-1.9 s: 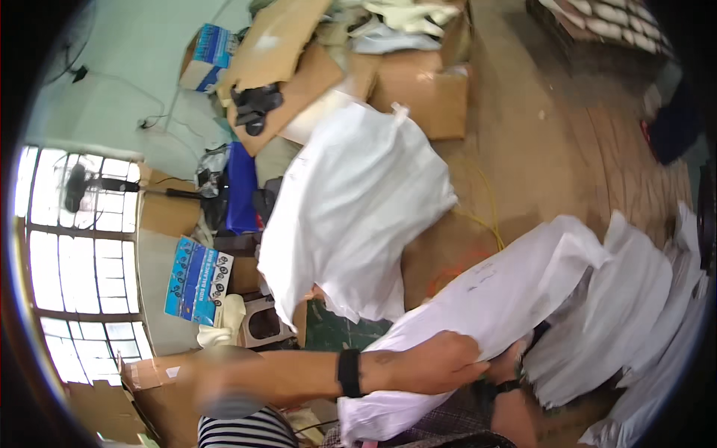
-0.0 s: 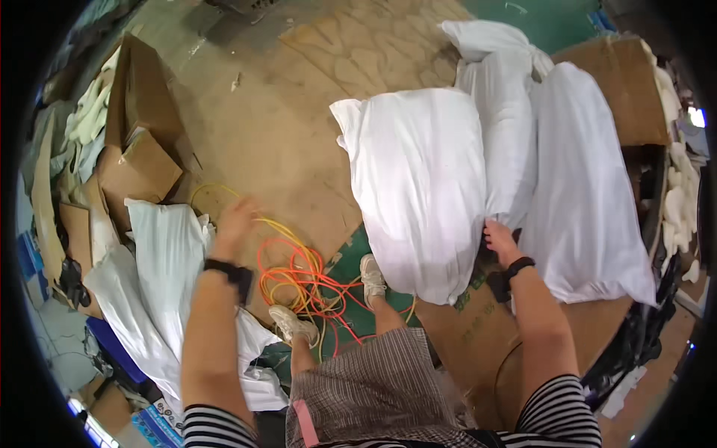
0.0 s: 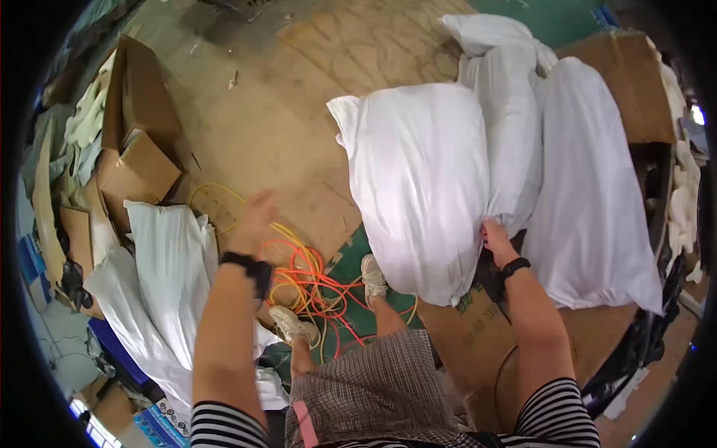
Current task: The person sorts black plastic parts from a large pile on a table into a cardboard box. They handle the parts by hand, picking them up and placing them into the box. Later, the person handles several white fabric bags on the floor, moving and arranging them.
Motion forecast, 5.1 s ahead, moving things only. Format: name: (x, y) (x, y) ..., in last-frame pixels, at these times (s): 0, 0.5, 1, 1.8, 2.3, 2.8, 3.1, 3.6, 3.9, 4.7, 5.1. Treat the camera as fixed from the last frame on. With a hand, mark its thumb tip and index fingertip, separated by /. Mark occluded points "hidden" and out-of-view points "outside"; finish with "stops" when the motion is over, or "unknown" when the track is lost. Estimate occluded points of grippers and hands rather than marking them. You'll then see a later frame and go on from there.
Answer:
white fabric bag: (417, 188) (406, 186) (310, 187) (208, 390) (208, 390) (208, 390) (208, 390) (208, 390) (208, 390) hidden hidden
white fabric bag: (588, 190) (588, 190) (588, 190) (588, 190) (589, 198) (571, 201) (559, 222) (208, 424) (161, 418) (181, 386) (181, 386)
left hand: (267, 204)/(269, 197) (364, 214)/(357, 218) (247, 357)/(261, 367) (195, 421)/(193, 416) (361, 257)/(354, 232) (518, 275)/(506, 273) (431, 305)/(437, 316) outside/(254, 446) outside/(268, 444) (197, 362)/(201, 349) (463, 220)/(457, 225)
right hand: (491, 218)/(488, 225) (479, 211)/(471, 219) (418, 226)/(397, 226) (253, 363)/(259, 354) (640, 189)/(644, 188) (618, 196)/(612, 193) (613, 262)/(598, 262) outside outside (490, 215)/(498, 209) (512, 196)/(523, 197)

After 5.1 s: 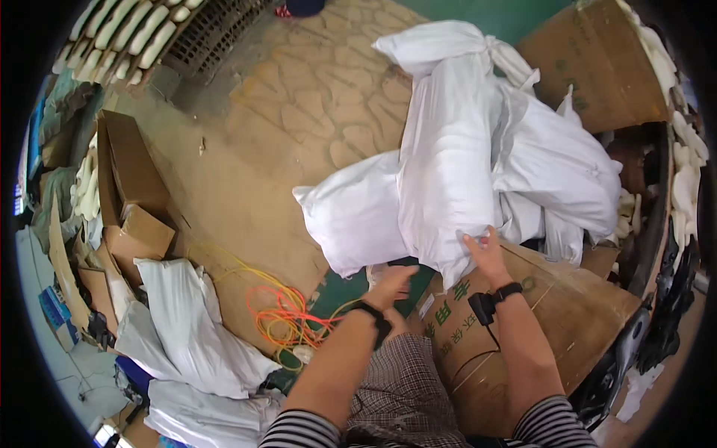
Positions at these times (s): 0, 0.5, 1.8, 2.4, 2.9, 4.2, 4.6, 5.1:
white fabric bag: (448, 168) (444, 186) (149, 420) (177, 394) (171, 390) (171, 390) (171, 390) hidden
white fabric bag: (353, 213) (353, 213) (353, 213) (353, 213) (353, 213) (175, 422) (172, 445) (170, 397)
left hand: (412, 271)/(411, 272) (421, 295)/(416, 306) outside (234, 414)/(234, 411) (309, 246)/(307, 247) outside outside (227, 439)/(227, 435)
right hand: (468, 237)/(489, 230) (464, 229)/(478, 235) outside (371, 278)/(371, 282) (421, 252)/(425, 261) (163, 430)/(160, 419) outside (330, 320)/(339, 320)

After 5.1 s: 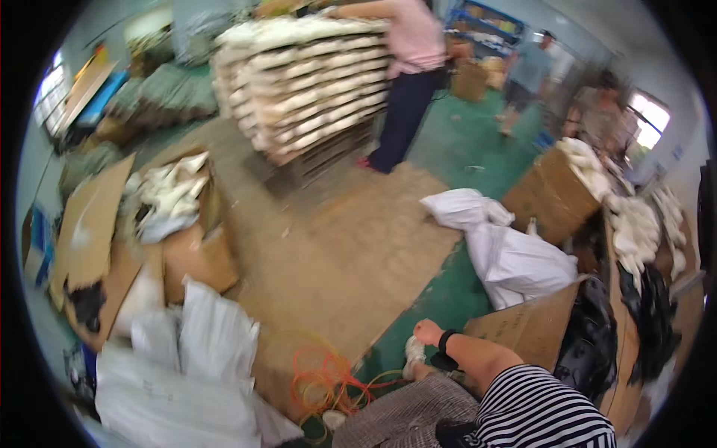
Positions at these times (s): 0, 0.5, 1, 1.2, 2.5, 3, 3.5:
white fabric bag with handwriting: (529, 264) (529, 264) (529, 264) (529, 264) (542, 282) (548, 267) (512, 218)
left hand: outside (286, 345)/(277, 341) (357, 269)/(355, 272) (354, 249)/(351, 257) (527, 254)/(520, 253) (548, 239)/(543, 238) (526, 195)/(521, 195)
right hand: (415, 332)/(418, 336) (467, 322)/(465, 328) (493, 298)/(488, 302) (500, 299)/(496, 301) (534, 286)/(532, 296) (537, 287)/(534, 289) (520, 249)/(519, 254)

